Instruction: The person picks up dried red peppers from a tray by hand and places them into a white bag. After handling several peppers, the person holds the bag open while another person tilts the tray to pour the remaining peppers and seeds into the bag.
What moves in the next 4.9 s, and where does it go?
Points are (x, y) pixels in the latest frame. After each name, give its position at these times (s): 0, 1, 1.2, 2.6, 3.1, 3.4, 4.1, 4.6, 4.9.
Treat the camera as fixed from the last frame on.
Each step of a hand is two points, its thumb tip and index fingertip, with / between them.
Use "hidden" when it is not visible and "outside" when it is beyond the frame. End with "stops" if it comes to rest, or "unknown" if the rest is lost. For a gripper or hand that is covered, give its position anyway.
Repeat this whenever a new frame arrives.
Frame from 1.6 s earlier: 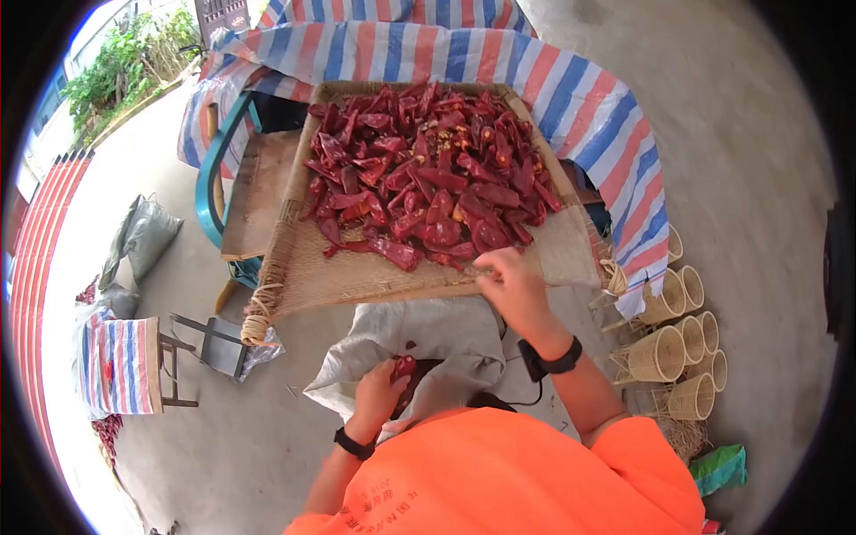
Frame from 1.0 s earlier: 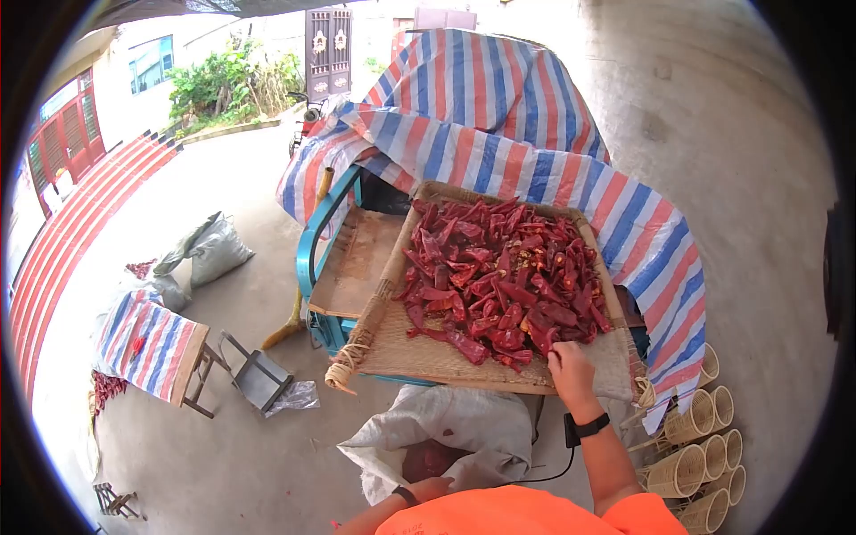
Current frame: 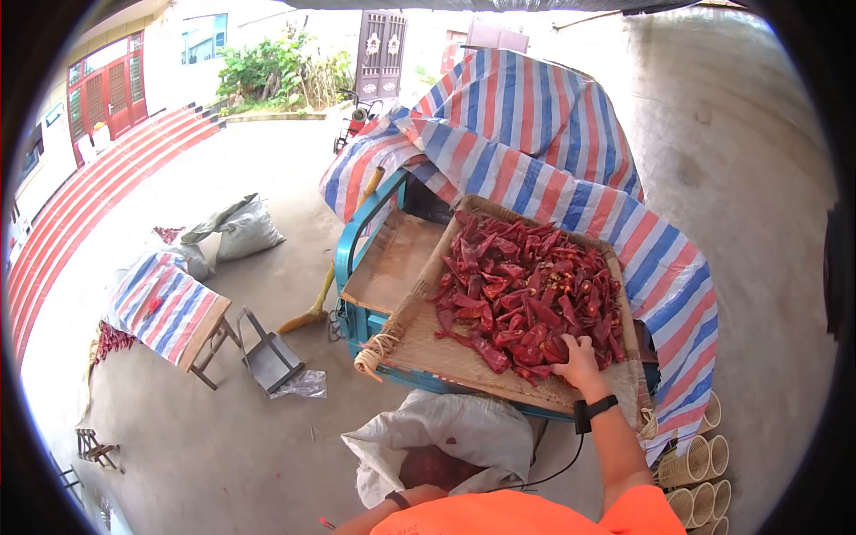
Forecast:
pair of dried red peppers: (559, 350) (487, 426) (473, 430) (502, 429) (474, 441) (465, 440) hidden hidden hidden
left hand: (446, 500)/(451, 504) (477, 423)/(479, 410) (461, 422)/(459, 420) (440, 475)/(429, 469) (438, 510)/(438, 514) (436, 508)/(437, 509) (444, 502)/(444, 506) (433, 508)/(432, 504) (437, 484)/(440, 477)
right hand: (553, 372)/(563, 336) (476, 433)/(467, 422) (476, 435)/(465, 435) (490, 435)/(499, 424) (464, 451)/(479, 441) (450, 466)/(463, 451) (539, 382)/(542, 344) (546, 362)/(542, 351) (563, 344)/(571, 335)

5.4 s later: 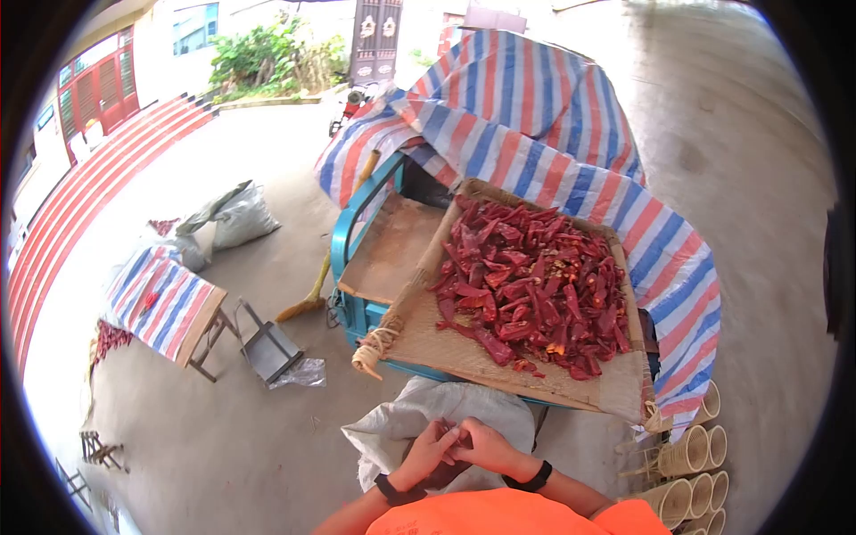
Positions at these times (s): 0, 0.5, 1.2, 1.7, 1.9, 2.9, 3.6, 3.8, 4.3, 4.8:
small bunch of dried red peppers: (452, 435) (463, 454) (465, 451) (486, 430) (470, 447) hidden hidden hidden hidden hidden
small bunch of dried red peppers: hidden hidden hidden hidden hidden (523, 326) (506, 387) (456, 423) (466, 441) (476, 438)
left hand: (456, 431)/(456, 423) (460, 450)/(461, 437) (450, 446)/(446, 442) (440, 488)/(439, 482) (438, 501)/(437, 505) (436, 503)/(435, 497) (484, 428)/(480, 394) (464, 424)/(462, 407) (454, 446)/(462, 432) (439, 455)/(442, 449)
right hand: (452, 448)/(461, 435) (462, 452)/(461, 446) (471, 448)/(473, 445) (483, 440)/(485, 436) (466, 455)/(466, 444) (529, 335)/(528, 317) (498, 397)/(499, 383) (453, 435)/(457, 420) (460, 439)/(456, 432) (470, 430)/(469, 428)

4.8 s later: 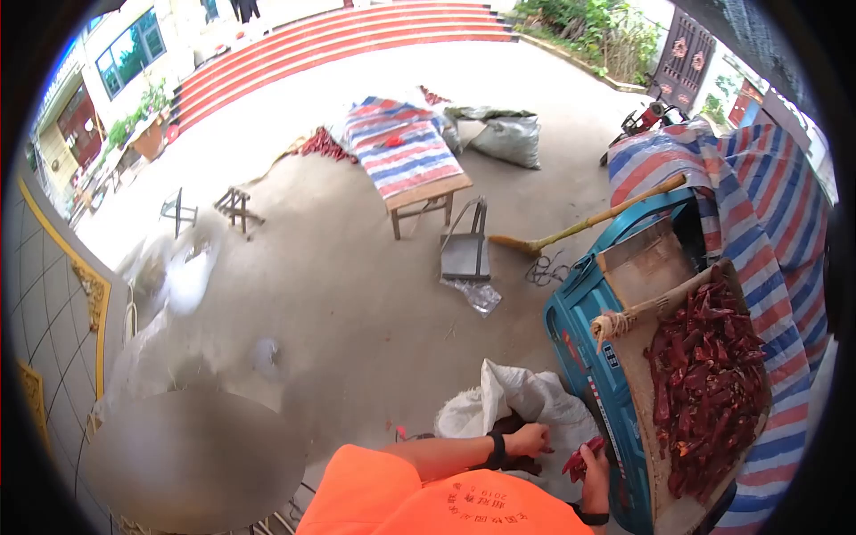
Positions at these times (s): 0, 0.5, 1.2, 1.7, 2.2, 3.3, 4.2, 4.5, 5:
small bunch of dried red peppers: (582, 459) (558, 451) (582, 472) (566, 457) (584, 470) (600, 465) hidden hidden hidden
large dried red pepper: (662, 404) (662, 404) (662, 404) (662, 404) (662, 404) (662, 404) (674, 397) (705, 413) (606, 451)
left hand: (541, 446)/(546, 444) (561, 456)/(557, 451) (550, 450)/(550, 445) (568, 451)/(562, 455) (540, 450)/(541, 445) (561, 449)/(572, 444) (501, 482)/(498, 478) (500, 478)/(496, 474) (494, 476)/(490, 473)
right hand: (586, 449)/(585, 448) (548, 459)/(562, 447) (581, 462)/(579, 458) (563, 457)/(565, 447) (588, 463)/(592, 450) (614, 467)/(613, 461) (670, 408)/(677, 408) (701, 424)/(699, 421) (606, 465)/(607, 459)

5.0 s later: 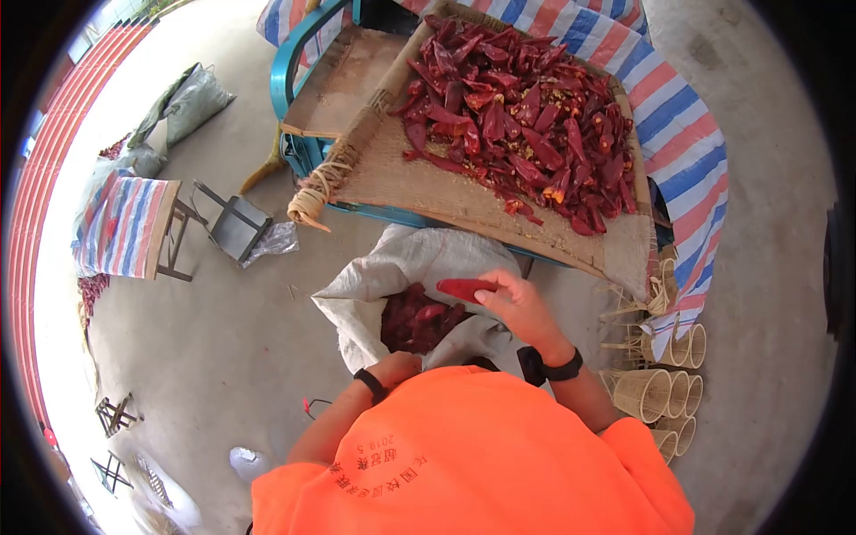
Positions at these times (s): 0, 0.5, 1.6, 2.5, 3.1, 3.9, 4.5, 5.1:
handful of dried red peppers: hidden hidden (564, 114) (505, 243) (508, 257) (499, 274) (484, 283) (479, 293)
left hand: (421, 376)/(417, 375) (427, 376)/(422, 380) (417, 373)/(413, 372) (484, 278)/(479, 269) (437, 323)/(435, 315) (432, 281)/(427, 265) (441, 283)/(441, 271) (434, 280)/(440, 268)
right hand: (480, 298)/(476, 290) (544, 196)/(559, 161) (556, 105)/(559, 97) (516, 229)/(507, 215) (533, 238)/(519, 225) (514, 261)/(495, 249) (504, 264)/(480, 263) (493, 272)/(467, 277)

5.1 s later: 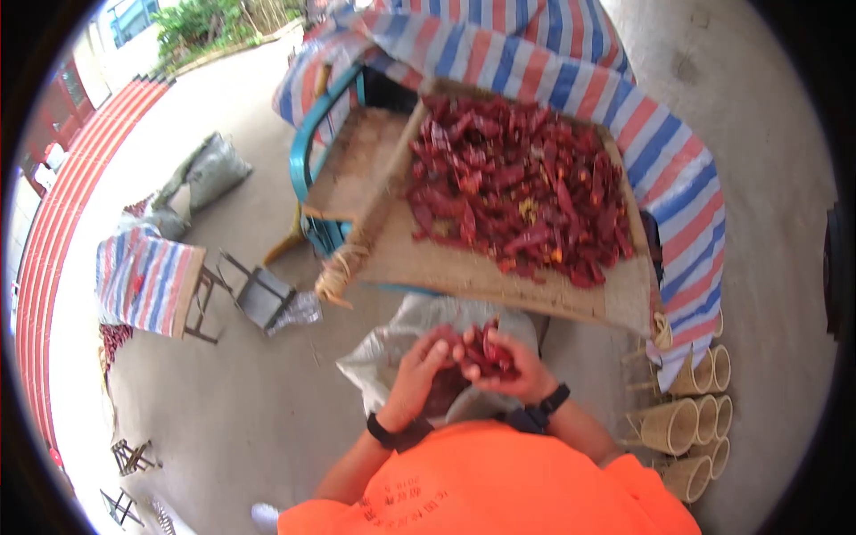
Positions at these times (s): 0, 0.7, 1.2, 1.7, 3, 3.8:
handful of dried red peppers: (484, 352) (503, 353) (496, 357) hidden hidden (495, 356)
left hand: (443, 344)/(449, 333) (423, 375)/(419, 367) (372, 380)/(389, 353) (420, 431)/(443, 401) (474, 433)/(486, 401) (496, 370)/(481, 336)
right hand: (494, 333)/(472, 339) (494, 349)/(482, 350) (489, 349)/(479, 351) (469, 359)/(459, 360) (492, 359)/(477, 353) (493, 337)/(476, 346)

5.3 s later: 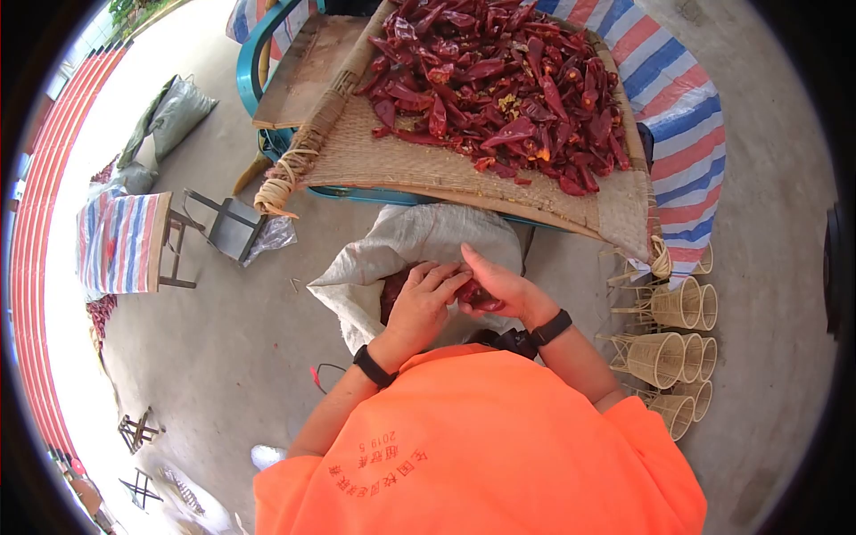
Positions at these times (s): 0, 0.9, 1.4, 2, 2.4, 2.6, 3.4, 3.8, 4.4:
handful of dried red peppers: (473, 290) (465, 284) (463, 270) hidden hidden hidden hidden hidden hidden
few dried red peppers: hidden hidden hidden hidden (523, 133) (548, 119) (434, 289) (443, 276) hidden
left hand: (446, 300)/(464, 272) (465, 315)/(469, 283) (408, 296)/(408, 286) (434, 354)/(432, 346) (423, 343)/(422, 334) (419, 328)/(417, 318) (423, 302)/(416, 297) (432, 312)/(421, 307) (428, 324)/(421, 317)
right hand: (467, 246)/(447, 287) (462, 240)/(436, 265) (471, 261)/(464, 275) (546, 193)/(547, 152) (528, 156)/(520, 122) (553, 135)/(549, 110) (434, 301)/(430, 300) (447, 288)/(447, 289) (457, 218)/(444, 181)

